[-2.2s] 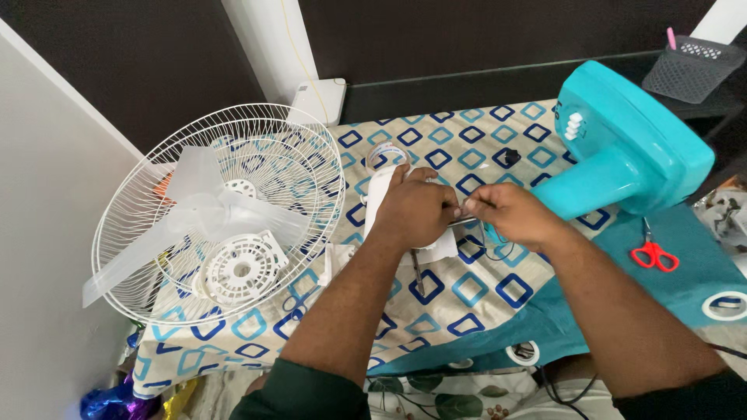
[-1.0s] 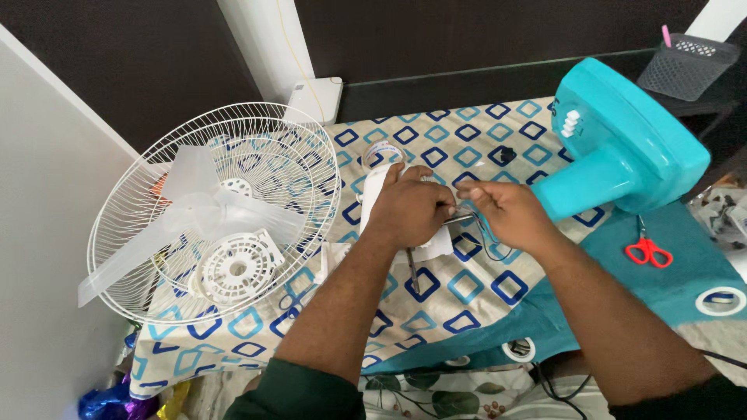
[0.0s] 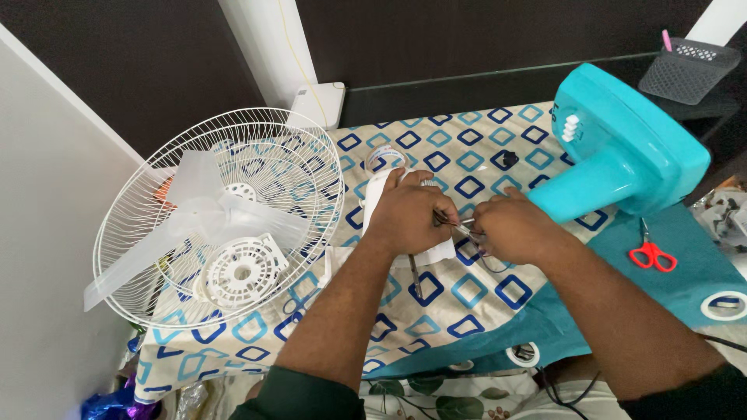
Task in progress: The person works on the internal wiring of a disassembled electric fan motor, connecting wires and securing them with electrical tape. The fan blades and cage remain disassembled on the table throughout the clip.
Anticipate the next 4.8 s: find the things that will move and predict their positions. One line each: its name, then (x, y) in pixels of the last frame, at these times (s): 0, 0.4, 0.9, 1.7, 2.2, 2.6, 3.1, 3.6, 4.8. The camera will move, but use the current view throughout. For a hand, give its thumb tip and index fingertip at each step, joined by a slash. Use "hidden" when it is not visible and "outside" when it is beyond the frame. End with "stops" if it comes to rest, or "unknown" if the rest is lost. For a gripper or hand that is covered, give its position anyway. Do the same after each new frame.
left hand: (449, 234)/(451, 225) (449, 232)/(450, 223) (448, 228)/(448, 220) (444, 217)/(452, 209) (459, 229)/(458, 222) stops
right hand: (489, 249)/(485, 240) (481, 235)/(479, 225) (486, 238)/(478, 224) (494, 194)/(490, 178) (478, 227)/(472, 218) (477, 239)/(477, 231) (475, 239)/(475, 232) (472, 236)/(473, 233) (464, 233)/(464, 232)

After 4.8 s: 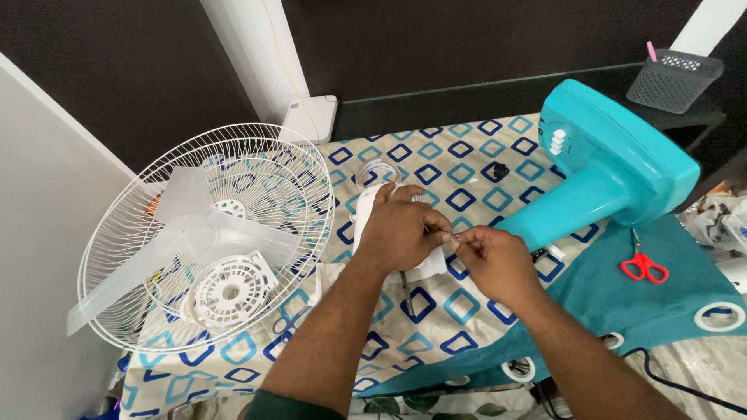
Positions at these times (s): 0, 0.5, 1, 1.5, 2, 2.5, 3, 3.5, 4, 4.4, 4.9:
right hand: (456, 247)/(456, 246) (457, 239)/(459, 236) (463, 242)/(459, 235) (466, 247)/(463, 243) (461, 242)/(461, 230) (459, 239)/(472, 227) (462, 242)/(463, 236) stops

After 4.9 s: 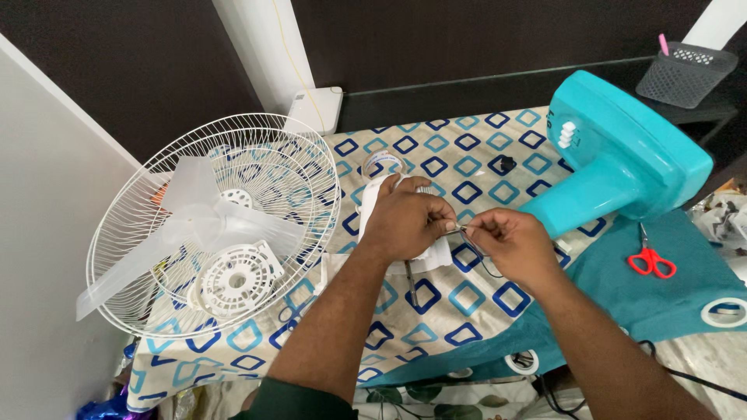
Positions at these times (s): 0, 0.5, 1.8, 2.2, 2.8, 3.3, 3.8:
teal fan base with neck: (616, 165) (616, 165) (624, 168) (626, 167) (630, 166) (634, 166) (645, 176)
bundle of thin fan motor wires: (460, 230) (459, 231) (492, 265) (470, 252) (474, 248) (475, 239) (470, 232)
left hand: (456, 227)/(451, 224) (455, 227)/(452, 223) (484, 254)/(484, 232) (501, 304)/(470, 288) (495, 259)/(493, 255) (499, 248)/(498, 246) (483, 233)/(489, 245)
right hand: (469, 232)/(468, 232) (467, 230)/(464, 230) (554, 221)/(559, 221) (553, 224)/(556, 221) (562, 218)/(561, 215) (566, 223)/(561, 220) (566, 225)/(564, 210)

